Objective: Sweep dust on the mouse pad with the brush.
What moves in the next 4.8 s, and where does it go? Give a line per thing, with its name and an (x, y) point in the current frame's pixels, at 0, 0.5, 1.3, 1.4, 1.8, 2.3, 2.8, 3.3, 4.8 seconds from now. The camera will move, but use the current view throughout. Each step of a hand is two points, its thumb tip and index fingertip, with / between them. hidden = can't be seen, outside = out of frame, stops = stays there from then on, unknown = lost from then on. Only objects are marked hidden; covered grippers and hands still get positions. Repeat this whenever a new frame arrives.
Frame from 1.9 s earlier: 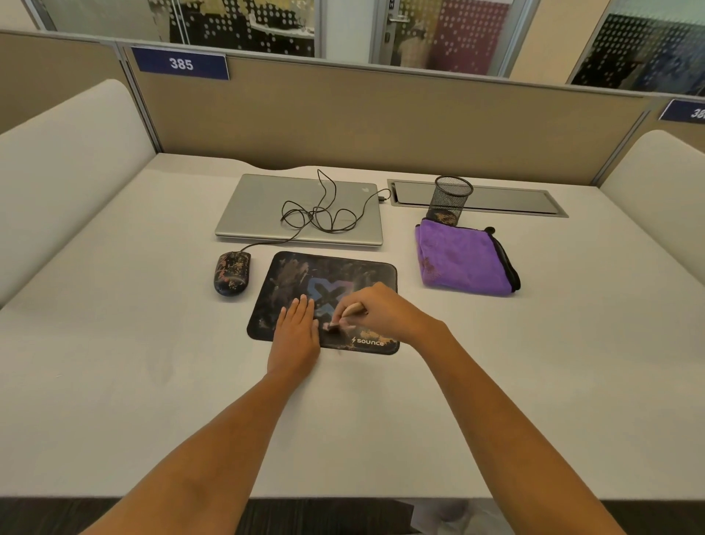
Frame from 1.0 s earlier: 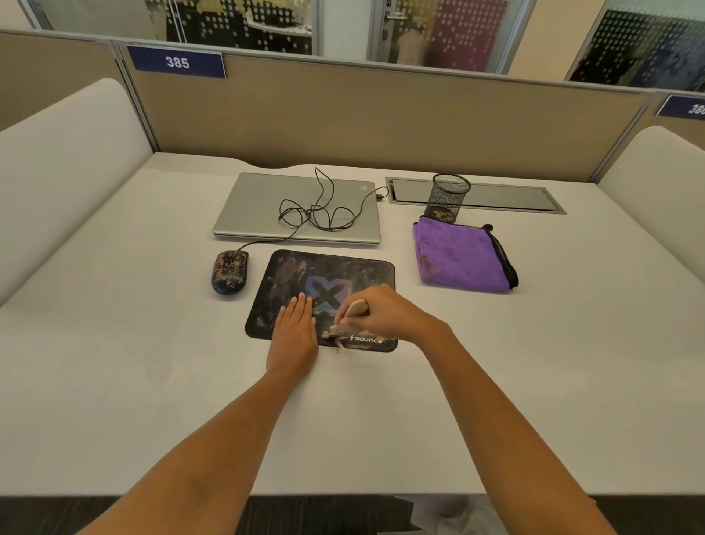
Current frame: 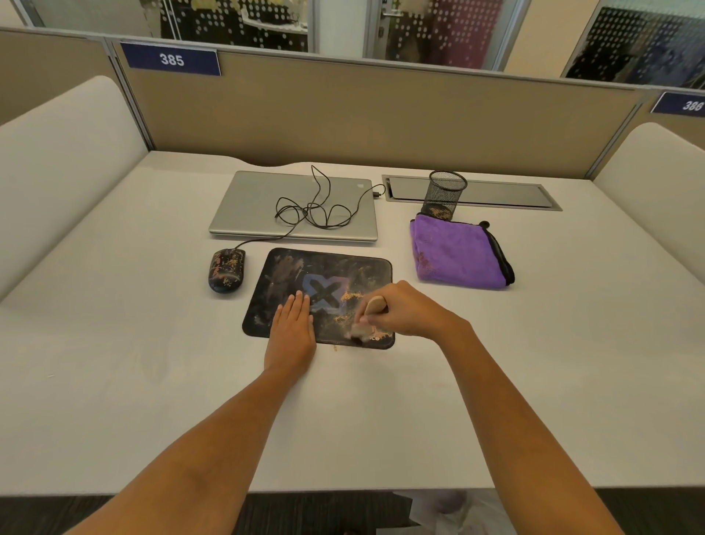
small wooden-handled brush: (367, 318) (367, 324) (346, 315) (352, 295) (347, 307) (350, 297) (355, 302) (351, 319) (392, 295)
right hand: (364, 320)/(355, 320) (361, 324)/(362, 328) (339, 314)/(333, 316) (345, 293)/(339, 294) (341, 303)/(336, 307) (339, 301)/(334, 303) (347, 306)/(345, 307) (342, 321)/(341, 325) (386, 291)/(388, 299)

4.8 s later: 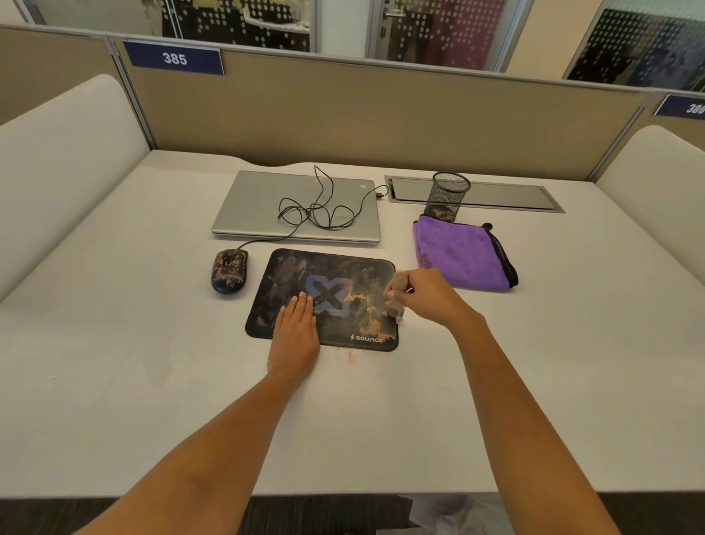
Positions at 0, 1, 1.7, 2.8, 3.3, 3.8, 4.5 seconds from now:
small wooden-handled brush: (397, 297) (385, 323) (352, 316) (391, 290) (379, 253) (363, 254) (377, 271)
right hand: (391, 294)/(392, 301) (379, 318)/(382, 324) (344, 312)/(342, 311) (385, 285)/(382, 287) (380, 246)/(374, 248) (359, 258)/(353, 256) (379, 271)/(369, 274)

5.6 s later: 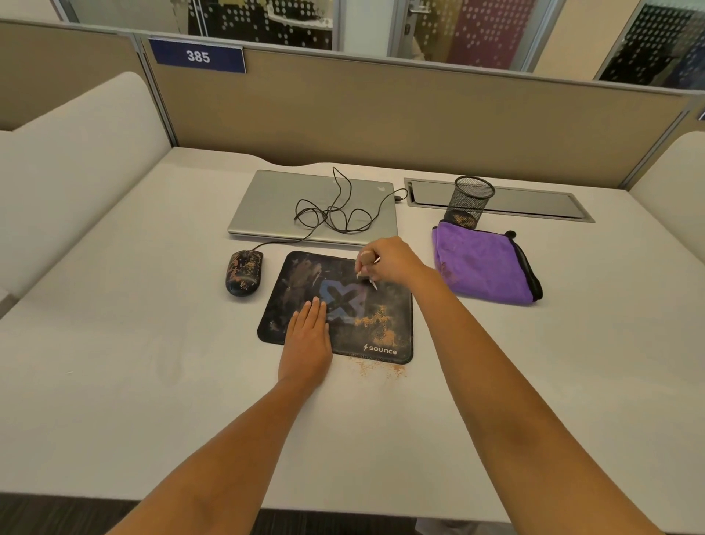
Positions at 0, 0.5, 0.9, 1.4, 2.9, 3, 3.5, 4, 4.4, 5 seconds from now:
small wooden-handled brush: (367, 267) (361, 268) (360, 249) (340, 292) (400, 273) (397, 277) (383, 290) (375, 300) (376, 305) (366, 331)
right hand: (365, 275)/(357, 275) (362, 268)/(353, 272) (358, 249)/(349, 250) (344, 293)/(333, 296) (399, 266)/(391, 270) (395, 276)/(385, 282) (380, 287)/(373, 289) (370, 301)/(361, 301) (372, 308)/(363, 310) (363, 328)/(355, 328)

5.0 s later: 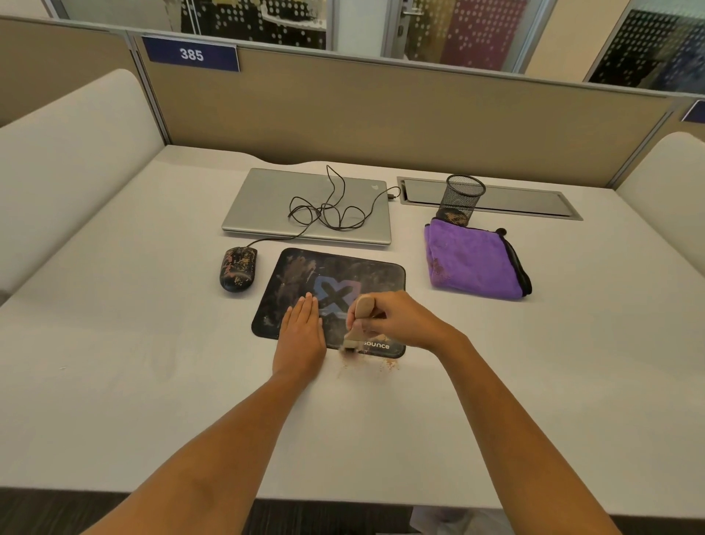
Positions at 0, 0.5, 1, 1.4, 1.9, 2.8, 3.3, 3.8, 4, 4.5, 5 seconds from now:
small wooden-handled brush: (359, 324) (381, 321) (387, 311) (408, 311) (390, 321) (404, 278) (373, 293) (369, 294) (395, 273) (384, 286) (373, 298)
right hand: (356, 321)/(348, 321) (374, 317)/(369, 317) (382, 312)/(377, 314) (401, 310)/(399, 313) (385, 317)/(382, 320) (401, 274)/(394, 274) (368, 292)/(361, 291) (367, 288)/(360, 287) (391, 271)/(383, 273) (381, 283)/(375, 282) (366, 300)/(360, 298)

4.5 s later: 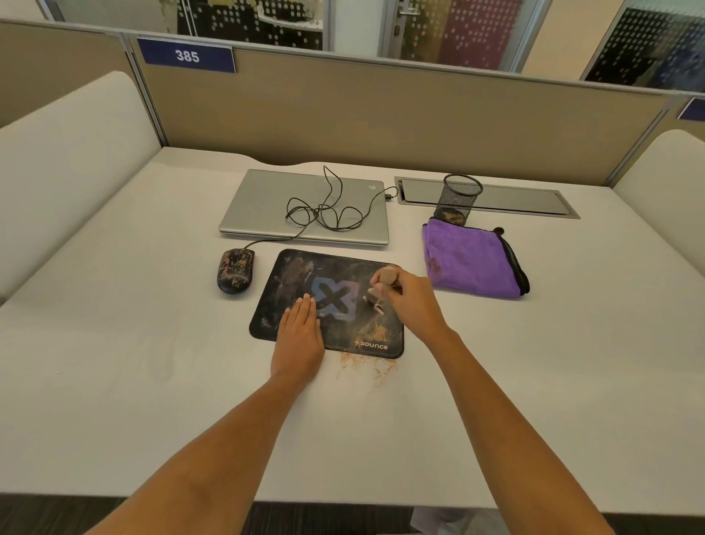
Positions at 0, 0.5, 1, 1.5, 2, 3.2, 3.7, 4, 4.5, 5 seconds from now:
small wooden-handled brush: (382, 287) (370, 298) (359, 305) (378, 307) (397, 312) (390, 292) (390, 298) (399, 291) (405, 295) (411, 282)
right hand: (378, 283)/(373, 283) (364, 301)/(357, 299) (354, 308)/(347, 307) (370, 308)/(365, 307) (388, 309)/(387, 311) (386, 289)/(379, 287) (384, 301)/(377, 299) (395, 289)/(387, 289) (403, 294)/(399, 298) (411, 272)/(408, 273)

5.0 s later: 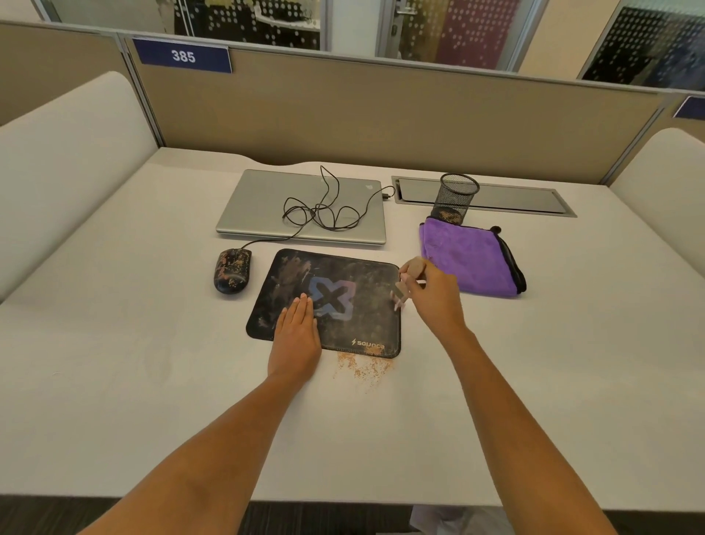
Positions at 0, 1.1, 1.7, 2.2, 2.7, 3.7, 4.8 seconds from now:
small wooden-handled brush: (408, 281) (388, 311) (382, 330) (378, 324) (399, 318) (376, 316) (371, 320)
right hand: (407, 271)/(405, 272) (384, 312)/(379, 317) (376, 330)/(372, 332) (374, 327)/(376, 331) (390, 320)/(392, 325) (376, 307)/(373, 309) (363, 320)/(361, 318)

